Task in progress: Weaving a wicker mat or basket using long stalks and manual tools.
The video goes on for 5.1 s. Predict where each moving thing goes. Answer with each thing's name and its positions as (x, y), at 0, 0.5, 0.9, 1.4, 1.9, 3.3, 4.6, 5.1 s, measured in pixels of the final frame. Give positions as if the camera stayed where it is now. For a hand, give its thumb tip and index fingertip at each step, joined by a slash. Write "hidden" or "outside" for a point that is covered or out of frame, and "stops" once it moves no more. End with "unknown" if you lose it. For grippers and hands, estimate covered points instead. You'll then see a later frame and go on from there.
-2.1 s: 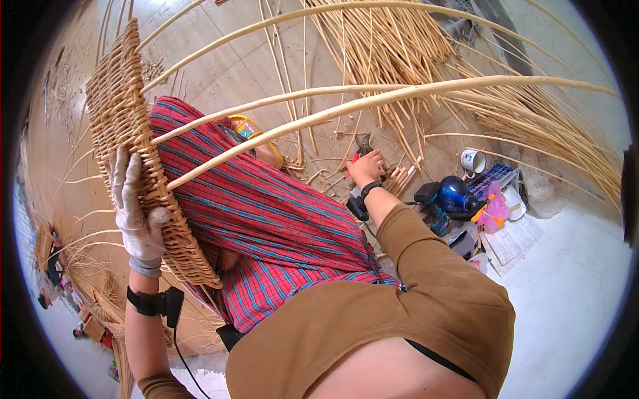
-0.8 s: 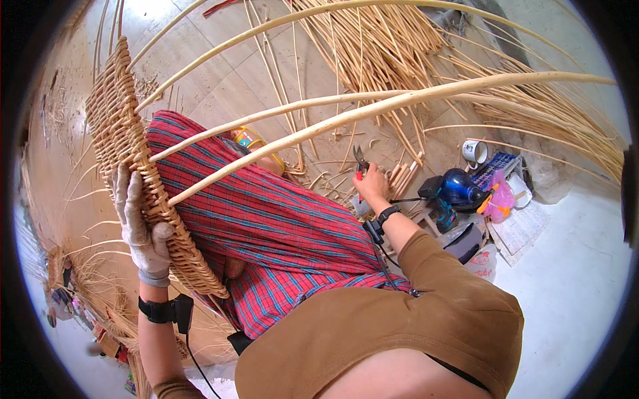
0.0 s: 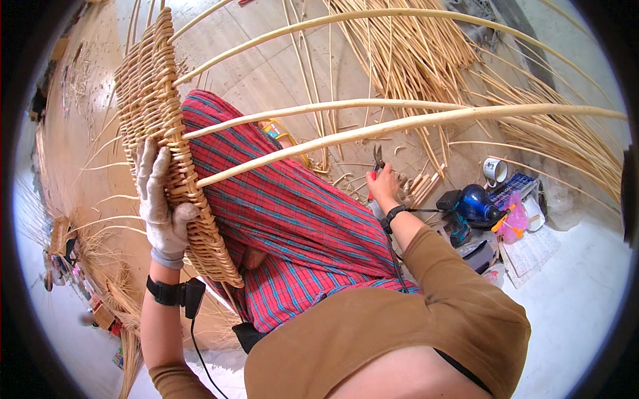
rectangular woven wicker base: (165, 155) (183, 160) (164, 170) (172, 164) (166, 171) (155, 174) (160, 173) (161, 171)
wooden-handled metal awl: (253, 257) hidden hidden hidden (320, 155) (272, 149) (285, 128) (292, 119)
left hand: (195, 208)/(162, 148) (219, 190)/(190, 147) (216, 179)/(178, 143) (208, 166)/(190, 142) (206, 174)/(190, 174) (210, 198)/(181, 175) (199, 189)/(188, 174) (200, 188)/(187, 172)
right hand: (366, 172)/(383, 167) (375, 132)/(372, 123) (276, 255)/(252, 257) (281, 259)/(258, 255) (340, 161)/(328, 145) (272, 173)/(268, 120) (304, 143)/(298, 104) (303, 136)/(302, 103)

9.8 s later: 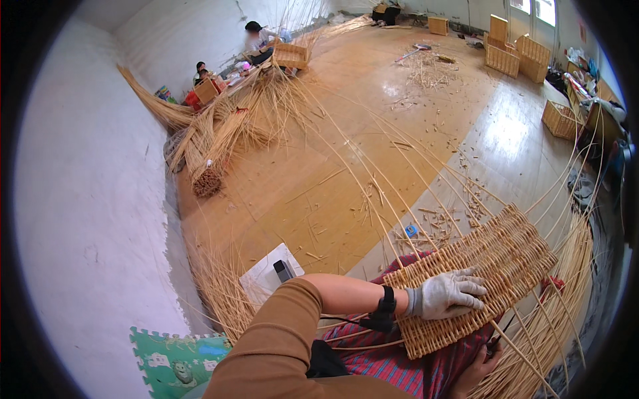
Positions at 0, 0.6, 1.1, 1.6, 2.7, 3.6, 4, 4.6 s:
wooden-handled metal awl: (495, 340) (503, 352) (512, 363) (480, 379) (446, 363) (464, 362) (464, 357) (473, 351)
left hand: (467, 312)/(479, 307) (459, 307)/(477, 303) (451, 315)/(474, 300) (449, 317)/(476, 304) (461, 311)/(483, 283) (440, 339)/(487, 302) (441, 342)/(484, 307) (438, 343)/(481, 309)
right hand: (485, 347)/(496, 341) (493, 349)/(501, 342) (503, 360)/(508, 358) (475, 374)/(479, 372) (438, 382)/(446, 361) (456, 378)/(461, 359) (463, 376)/(465, 359) (460, 368)/(463, 348)

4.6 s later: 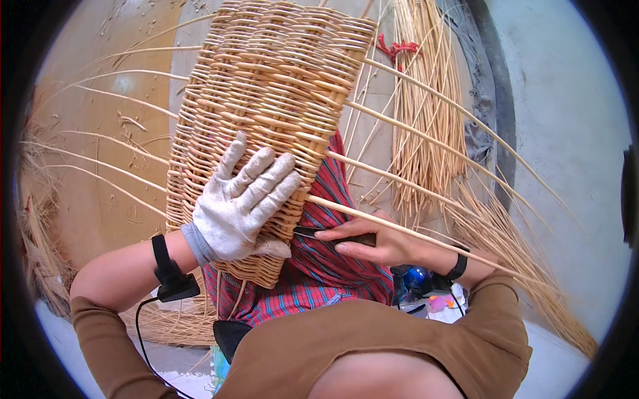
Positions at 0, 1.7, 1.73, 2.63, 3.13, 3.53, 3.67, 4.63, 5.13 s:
rectangular woven wicker base: (262, 135) (251, 105) (251, 105) (250, 105) (250, 104) (249, 101) (246, 99) (250, 100) (250, 103)
wooden-handled metal awl: (334, 235) (356, 223) stops
left hand: (286, 255)/(295, 177) (265, 242)/(255, 181) (264, 242)/(255, 181) unknown
right hand: (341, 254)/(319, 238) (358, 180)/(363, 168) (356, 179)/(363, 167) (354, 176)/(352, 176) (351, 179)/(361, 172) (311, 196)/(310, 189) (314, 195)/(312, 188) (374, 172)/(370, 173) (367, 183)/(378, 179)

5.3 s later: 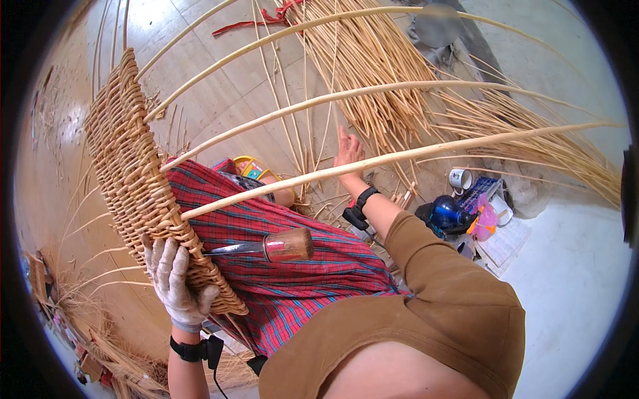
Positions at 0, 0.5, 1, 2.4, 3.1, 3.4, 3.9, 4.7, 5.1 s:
rectangular woven wicker base: (140, 186) (143, 189) (143, 192) (150, 218) (154, 226) (159, 228) (160, 229) (167, 234) (170, 234)
wooden-handled metal awl: (266, 247) (266, 247) (266, 247) (249, 238) (320, 245) (291, 276) (286, 291) (296, 268) (301, 268)
long wicker stalk: (334, 72) (335, 67) (381, 64) (338, 301) (287, 317) (297, 337) (230, 346) (214, 349) (205, 345)
left hand: (219, 287)/(182, 247) (222, 287)/(184, 246) (223, 280)/(184, 241) (233, 274)/(172, 232) (231, 278)/(171, 237) (239, 290)/(179, 238) (238, 294)/(185, 237) (240, 297)/(186, 238) (239, 297)/(191, 241)
right hand: (339, 156)/(344, 129) (315, 163)/(318, 149) (381, 133)/(384, 125) (263, 226)/(251, 213) (346, 262)/(330, 237) (323, 286)/(287, 272) (320, 273)/(280, 274) (326, 282)/(290, 269) (329, 281)/(294, 270)

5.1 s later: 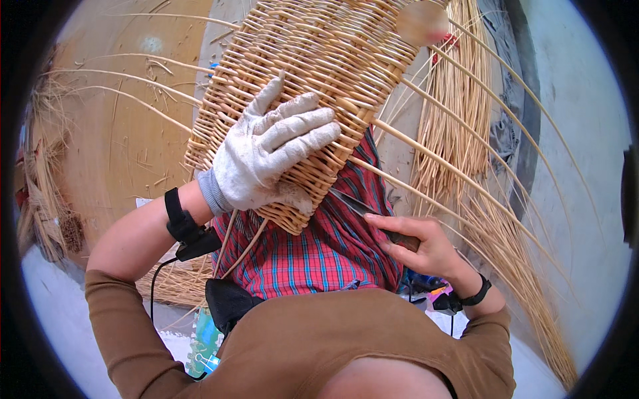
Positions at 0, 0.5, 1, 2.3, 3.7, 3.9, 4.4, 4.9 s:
rectangular woven wicker base: (305, 102) (300, 93) (301, 87) (312, 51) (303, 36) (309, 39) (299, 57) (299, 60)
wooden-handled metal awl: (376, 221) (368, 209) (366, 219) (368, 208) (388, 179) (388, 179) (388, 179) (376, 172)
long wicker stalk: (461, 218) (462, 224) (464, 220) (442, 205) (473, 169) (488, 172) (471, 164) (479, 168)
long wicker stalk: hidden hidden hidden hidden (419, 107) (503, 166) (495, 218) (476, 207)
left hand: (298, 210)/(337, 127) (296, 210)/(335, 132) (301, 208)/(329, 134) (270, 239)/(306, 155) (293, 211)/(304, 133) (300, 208)/(295, 122) (304, 210)/(303, 132) (304, 211)/(309, 136)
right hand: (387, 246)/(370, 220) (389, 221)/(360, 212) (375, 231)/(352, 207) (397, 220)/(362, 192) (404, 165)/(401, 154) (463, 188)/(467, 171) (445, 189)/(461, 193) (389, 174)/(375, 159)

